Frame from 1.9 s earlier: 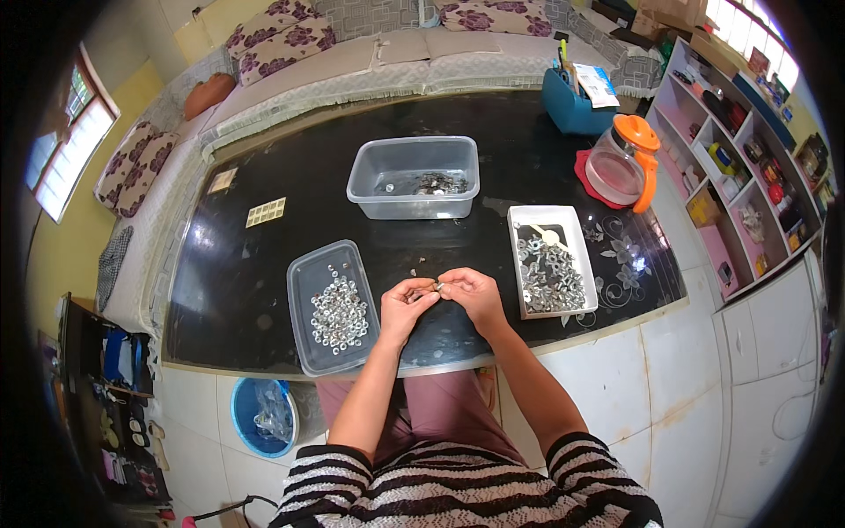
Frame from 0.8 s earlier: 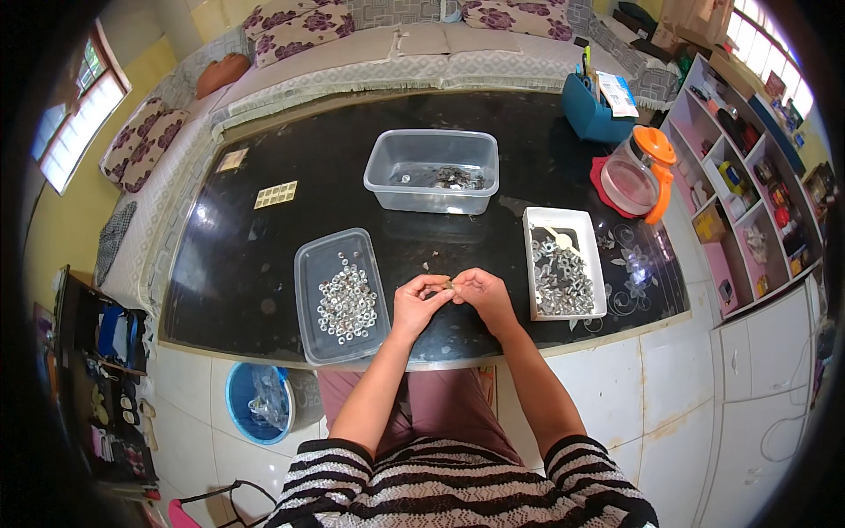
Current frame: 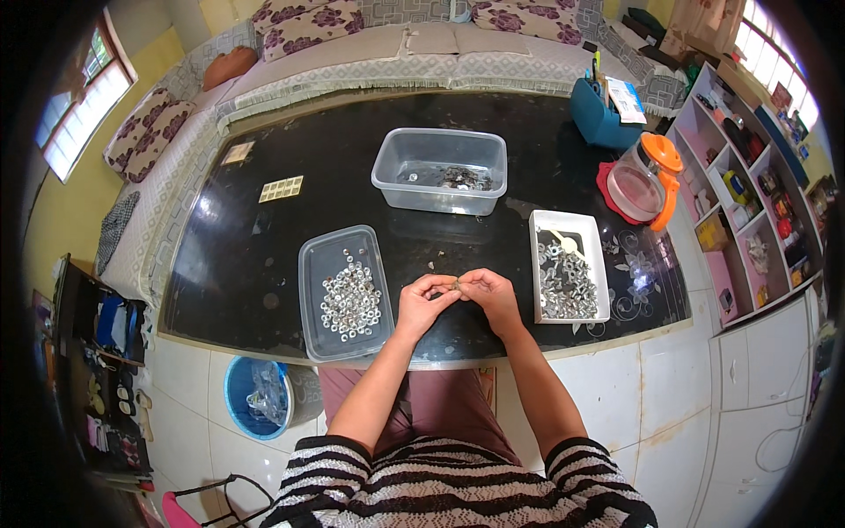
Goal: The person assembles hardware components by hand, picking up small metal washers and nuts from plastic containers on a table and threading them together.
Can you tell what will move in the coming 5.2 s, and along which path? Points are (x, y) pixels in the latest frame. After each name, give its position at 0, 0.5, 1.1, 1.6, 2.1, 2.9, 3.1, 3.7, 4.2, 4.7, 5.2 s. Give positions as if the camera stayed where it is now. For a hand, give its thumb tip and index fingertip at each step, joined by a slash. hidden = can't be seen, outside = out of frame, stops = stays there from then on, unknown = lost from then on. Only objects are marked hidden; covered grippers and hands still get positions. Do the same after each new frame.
silver hex nut: hidden hidden hidden hidden hidden hidden (339, 281) (452, 287) stops
left hand: (457, 293)/(455, 282) (455, 292)/(452, 279) (460, 290)/(455, 279) (446, 293)/(441, 281) (327, 300)/(326, 290) (333, 295)/(330, 289) (341, 287)/(338, 281) (448, 291)/(450, 281) (454, 289)/(455, 279) stops
right hand: (464, 286)/(464, 281) (462, 284)/(460, 285) (465, 276)/(463, 284) (460, 271)/(455, 278) (461, 267)/(456, 275) (475, 268)/(468, 276) (478, 270)/(472, 275) (465, 277)/(462, 281) stops

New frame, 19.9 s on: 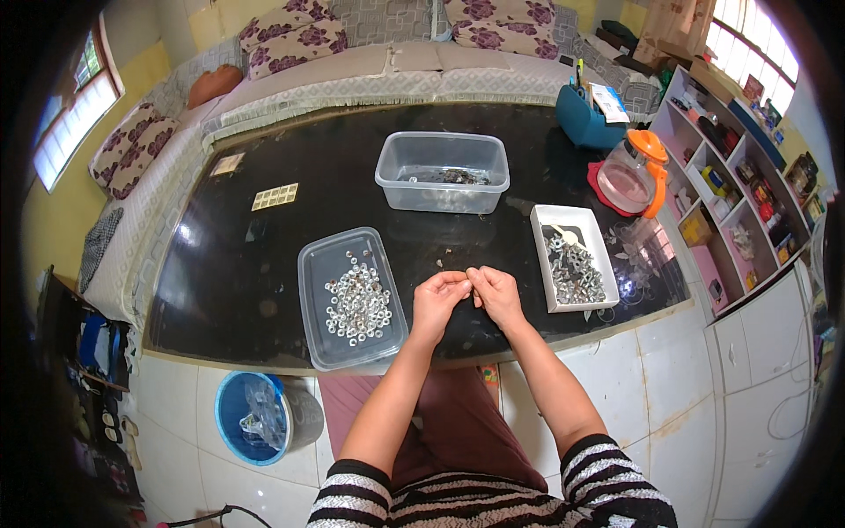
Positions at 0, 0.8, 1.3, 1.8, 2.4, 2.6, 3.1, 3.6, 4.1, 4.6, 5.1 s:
small metal bolt: hidden hidden hidden hidden hidden hidden hidden hidden (574, 250) (529, 266) (456, 276)
flat metal washer: hidden hidden hidden hidden hidden hidden hidden hidden (556, 245) (480, 272) (452, 278)
left hand: (467, 283)/(467, 277) (454, 224)/(452, 220) (454, 178)/(453, 174) (525, 261)/(526, 253) (519, 258)/(520, 251) (537, 251)/(538, 243) (530, 252)/(532, 244) (540, 248)/(537, 244) (553, 249)/(551, 246) (477, 270)/(480, 264) (447, 278)/(447, 271)
right hand: (471, 271)/(474, 292) (509, 287)/(510, 296) (579, 282)/(576, 292) (580, 273)/(582, 277) (558, 271)/(560, 270) (572, 268)/(572, 266) (573, 265)/(572, 261) (575, 261)/(575, 256) (578, 259)/(579, 253) (534, 266)/(532, 261) (463, 273)/(458, 273)

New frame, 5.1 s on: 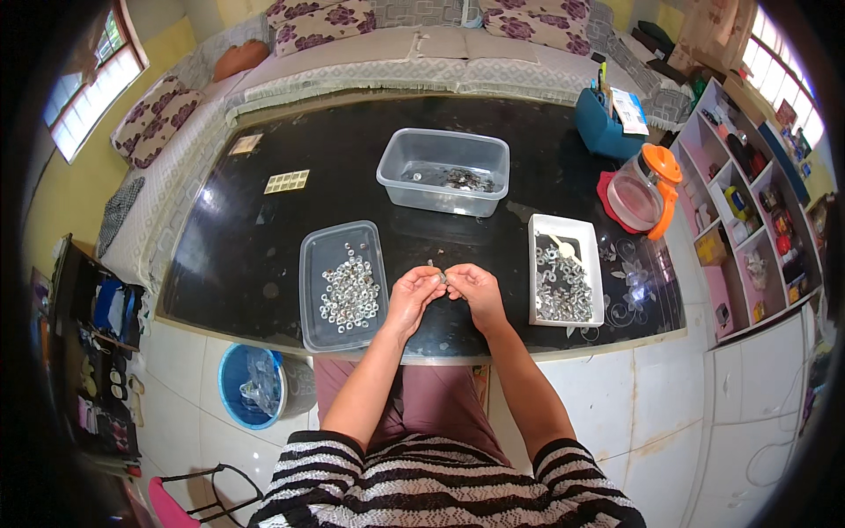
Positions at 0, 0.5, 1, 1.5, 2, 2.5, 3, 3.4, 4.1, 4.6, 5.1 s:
small metal bolt: (445, 277) (446, 276) (443, 273) (454, 270) (453, 270) (452, 272) (454, 278) (453, 278) (455, 284) stops
flat metal washer: (441, 279) (445, 277) (442, 273) (453, 269) (453, 269) (452, 271) (454, 277) (452, 277) (455, 284) stops
silver hex nut: hidden hidden hidden hidden hidden (338, 299) (420, 272) (446, 276) (453, 285) stops
left hand: (436, 278)/(437, 271) (441, 277)/(443, 271) (437, 276)/(438, 270) (360, 299)/(356, 290) (339, 311)/(336, 305) (337, 305)/(337, 298) (415, 275)/(420, 264) (440, 277)/(447, 267) (451, 290)/(451, 277) (453, 291)/(452, 282) (455, 291)/(455, 282)
right hand: (451, 275)/(448, 274) (455, 272)/(452, 276) (450, 270)/(445, 273) (463, 266)/(457, 267) (461, 268)/(456, 269) (461, 270)/(455, 271) (463, 278)/(457, 279) (463, 275)/(458, 277) (462, 282)/(461, 281) (461, 280)/(462, 284) (464, 273)/(463, 294)

